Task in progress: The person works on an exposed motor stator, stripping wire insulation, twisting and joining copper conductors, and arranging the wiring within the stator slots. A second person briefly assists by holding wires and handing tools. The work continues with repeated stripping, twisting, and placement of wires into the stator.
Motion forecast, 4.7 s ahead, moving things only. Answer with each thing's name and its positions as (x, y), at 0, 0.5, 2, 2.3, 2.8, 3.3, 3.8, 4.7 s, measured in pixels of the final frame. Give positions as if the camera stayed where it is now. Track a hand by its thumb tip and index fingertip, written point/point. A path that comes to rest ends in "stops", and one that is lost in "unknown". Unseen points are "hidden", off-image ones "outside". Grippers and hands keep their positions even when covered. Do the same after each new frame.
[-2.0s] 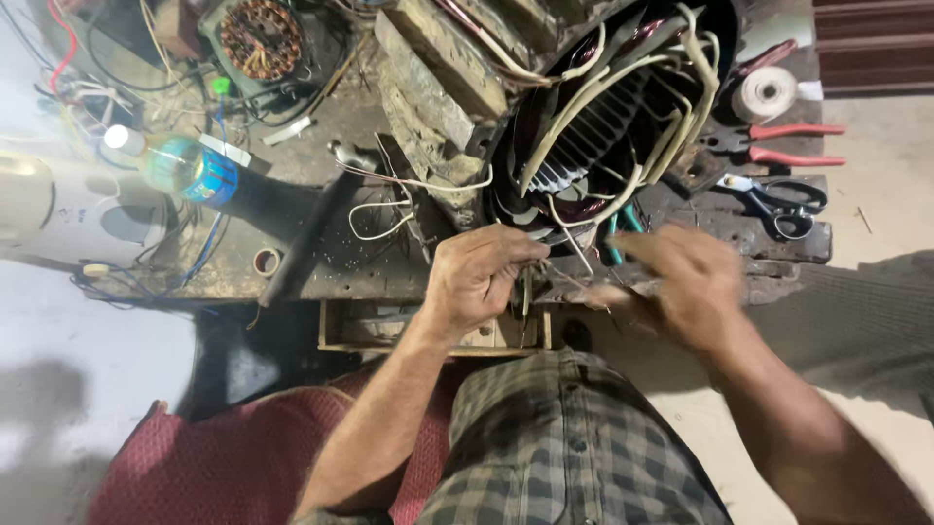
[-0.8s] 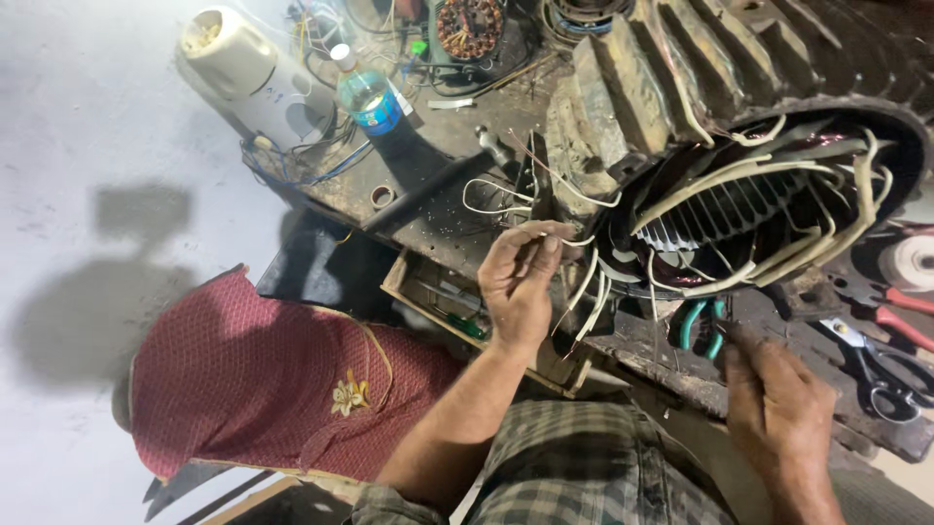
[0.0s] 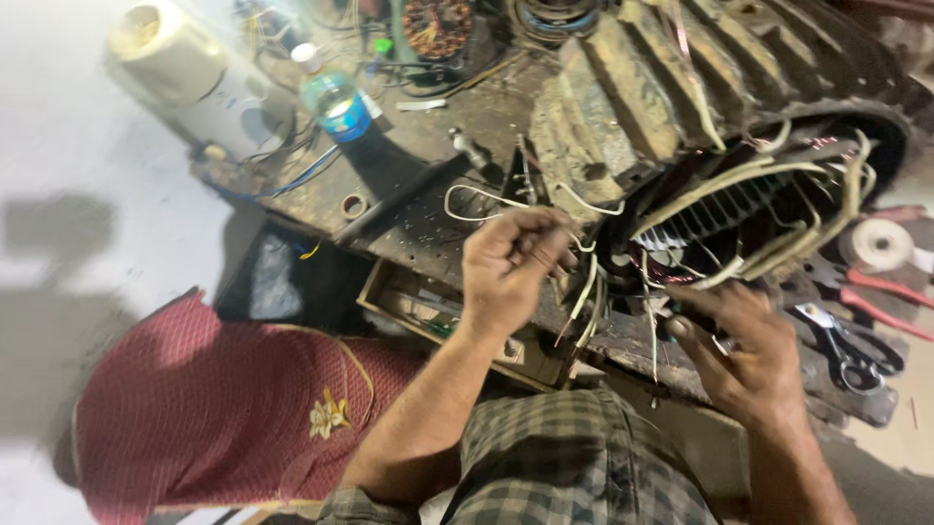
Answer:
small metal scraping knife: (677, 303) (608, 252) (671, 311) (711, 330) (667, 303) (719, 377) (694, 401) (693, 370)
white-sleeved copper lead wire: (575, 242) (594, 246) (622, 268) (619, 271) (628, 276) (638, 282) (631, 279) (533, 260)
left hand: (562, 232)/(564, 221) (590, 255)/(598, 237) (605, 275)/(616, 263) (604, 275)/(616, 268) (599, 279)/(628, 271) (595, 281)/(630, 284) (609, 285)/(630, 283) (486, 276)/(496, 264)
right hand: (673, 325)/(675, 292) (604, 267)/(614, 245) (667, 314)/(681, 289) (725, 326)/(717, 314) (665, 308)/(671, 282) (668, 360)/(686, 333) (676, 375)/(690, 370) (680, 368)/(700, 379)

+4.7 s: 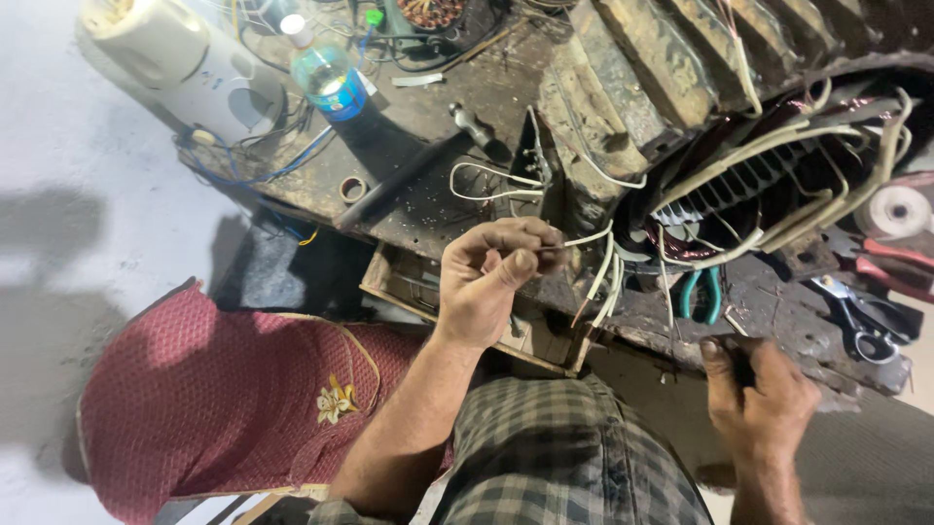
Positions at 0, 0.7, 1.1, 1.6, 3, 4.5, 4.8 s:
small metal scraping knife: (727, 347) (714, 356) (711, 361) (730, 357) (647, 355) (802, 357) (823, 353)
white-sleeved copper lead wire: (572, 242) (600, 293) (596, 289) (603, 285) (624, 283) (580, 201) (572, 223)
left hand: (522, 262)/(531, 249) (601, 347)/(606, 327) (594, 319)/(616, 269) (571, 305)/(600, 252) (637, 279)/(656, 265) (552, 149)/(566, 158) (529, 202)/(549, 199)
right hand: (713, 346)/(734, 356) (700, 353)/(714, 353) (699, 356)/(715, 353) (739, 364)/(732, 350) (629, 353)/(661, 357) (796, 355)/(803, 361) (834, 365)/(822, 364)

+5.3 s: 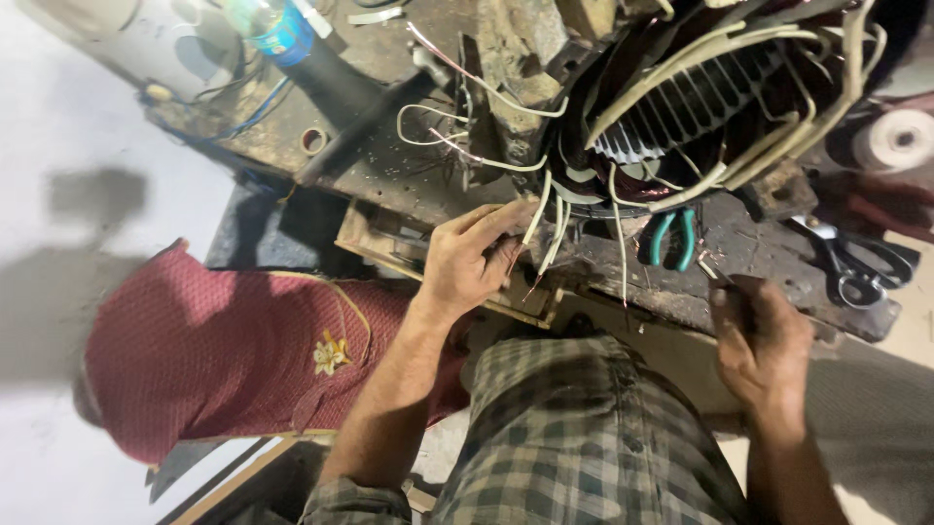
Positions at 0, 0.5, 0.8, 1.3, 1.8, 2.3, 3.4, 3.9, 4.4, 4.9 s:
small metal scraping knife: (721, 281) (640, 314) (527, 275) (611, 269) (649, 285) (599, 241) (602, 252) (677, 300) (663, 285) (649, 270)
white-sleeved copper lead wire: (562, 233) (562, 233) (546, 248) (560, 208) (552, 210) (584, 217) (572, 226) (577, 220) (591, 222) (578, 227)
white-sleeved copper lead wire: (555, 235) (555, 235) (531, 240) (522, 216) (522, 216) (522, 216) hidden hidden hidden hidden
left hand: (519, 232)/(526, 202) (494, 222)/(503, 215) (516, 258)/(519, 244) (482, 330)/(484, 311) (546, 237)/(557, 208) (564, 245)/(583, 216) (547, 254)/(567, 228) (564, 248)/(587, 225) (590, 239)/(604, 222) (588, 241)/(593, 224)
right hand: (741, 290)/(723, 296) (632, 305)/(643, 300) (526, 298)/(523, 284) (608, 248)/(615, 244) (660, 268)/(662, 260) (593, 248)/(619, 230) (600, 260)/(637, 244) (640, 283)/(687, 271) (662, 293)/(667, 310) (694, 303)/(666, 303)

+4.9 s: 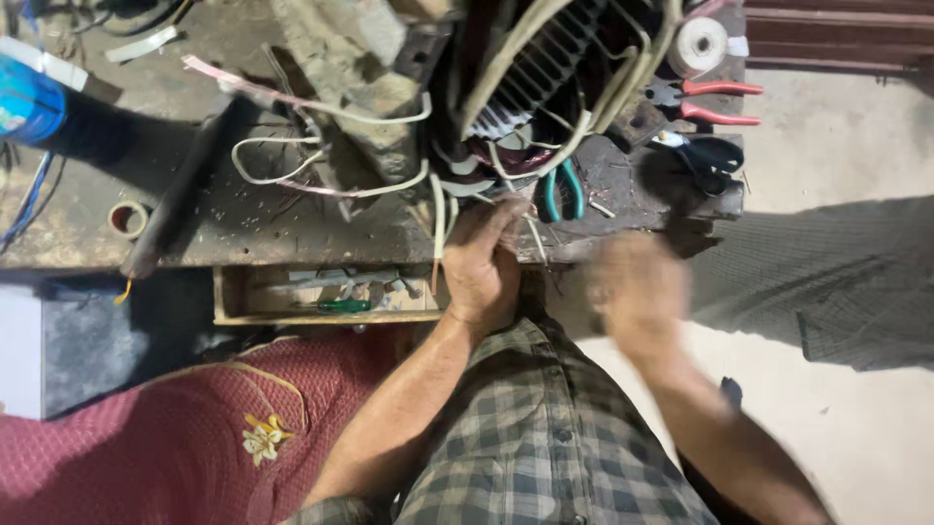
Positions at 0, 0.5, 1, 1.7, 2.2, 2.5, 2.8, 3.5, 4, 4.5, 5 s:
small metal scraping knife: (587, 224) (571, 215) (511, 213) (512, 193) (539, 203) (599, 265) (576, 236) (609, 264) (538, 220) (598, 255) (585, 249)
white-sleeved copper lead wire: (504, 207) (495, 196) (486, 204) (489, 187) (516, 193) (513, 203) (510, 202) (494, 204) (480, 203) stops
left hand: (521, 218)/(522, 200) (492, 209)/(497, 196) (510, 214)/(516, 203) (496, 208)/(497, 189) (516, 218)/(520, 192) (513, 215)/(517, 195) (506, 218)/(513, 196) (504, 219)/(506, 205) (493, 236)/(500, 216) stops
right hand: (636, 239)/(610, 248) (574, 223)/(557, 194) (513, 226)/(519, 197) (531, 204)/(531, 193) (548, 211)/(550, 202) (601, 228)/(603, 206) (578, 224)/(577, 217) (613, 234)/(614, 214) (534, 228)/(544, 197) (571, 253)/(592, 236) (559, 242)/(587, 239)

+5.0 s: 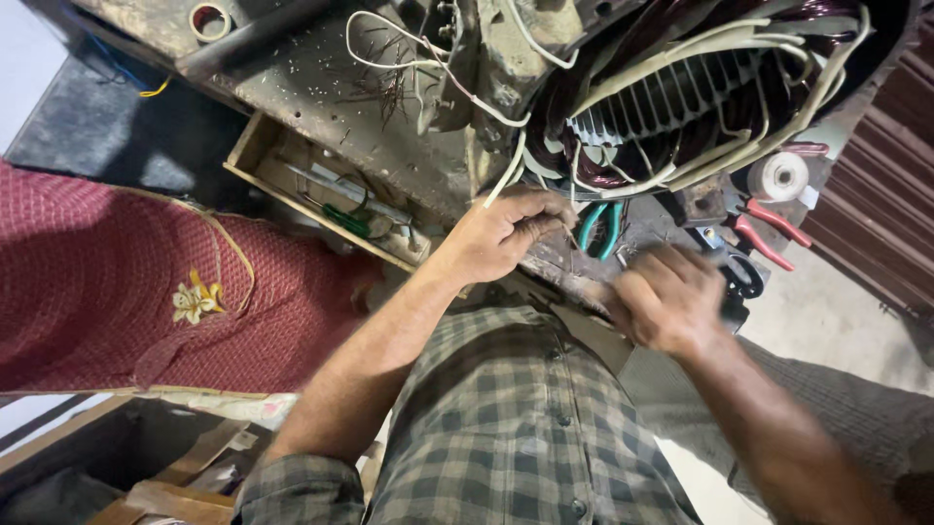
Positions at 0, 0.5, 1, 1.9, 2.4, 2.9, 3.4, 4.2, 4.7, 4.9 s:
small metal scraping knife: (620, 284) (615, 212) (584, 237) (584, 262) (639, 295) (599, 217) (620, 207) (690, 199) (705, 227) (586, 207)
white-sleeved copper lead wire: (555, 201) (559, 189) (556, 186) (558, 184) (570, 177) (572, 199) (585, 195) (572, 181) (580, 192) (566, 190)
left hand: (552, 226)/(571, 216) (538, 217)/(568, 198) (551, 217)/(574, 200) (565, 213)/(586, 195) (583, 206)/(589, 204) (564, 201)/(574, 193) (581, 211)/(588, 202) (570, 201)/(578, 194) (580, 212)/(587, 203) (578, 217)/(585, 206)
right hand: (601, 267)/(628, 276) (601, 217)/(619, 227) (581, 235)/(602, 241) (584, 254)/(591, 260) (653, 271)/(638, 262) (606, 233)/(601, 196) (621, 224)/(626, 203) (654, 189)/(660, 173) (683, 219)/(679, 207) (592, 224)/(594, 223)

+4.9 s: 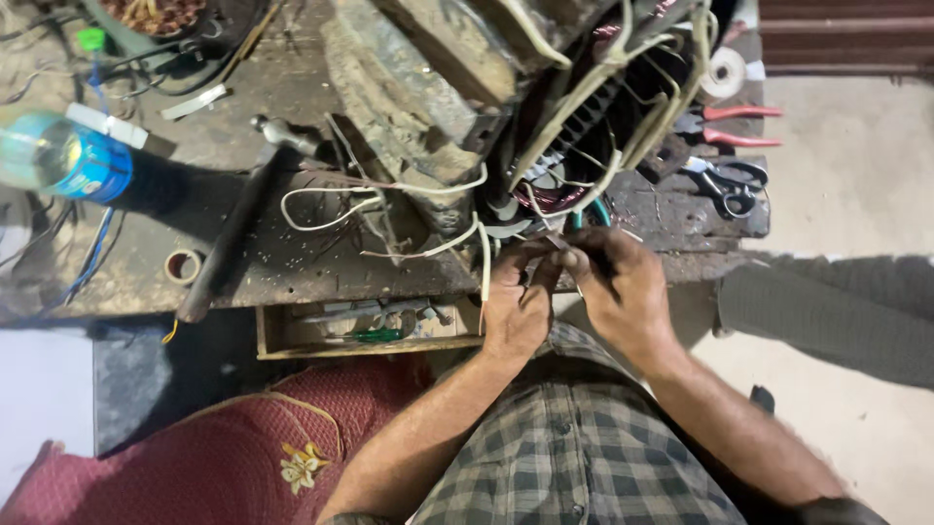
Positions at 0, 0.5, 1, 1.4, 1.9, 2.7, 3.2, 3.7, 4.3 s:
small metal scraping knife: (563, 248) (566, 248) (638, 267) (593, 251) (595, 248) (644, 276) (656, 293) (660, 284) (582, 255)
left hand: (561, 257)/(562, 243) (558, 260)/(558, 247) (562, 259)/(571, 247) (564, 261)/(577, 244) (561, 258)/(573, 245) (560, 262)/(569, 251) (553, 272)/(574, 259) (569, 259)/(583, 249) (552, 268)/(575, 239)
right hand: (576, 264)/(579, 256) (581, 255)/(581, 249) (643, 248)/(641, 222) (584, 256)/(579, 219) (596, 255)/(593, 213) (643, 267)/(636, 261) (637, 288)/(659, 272) (645, 275)/(666, 267) (579, 263)/(591, 276)

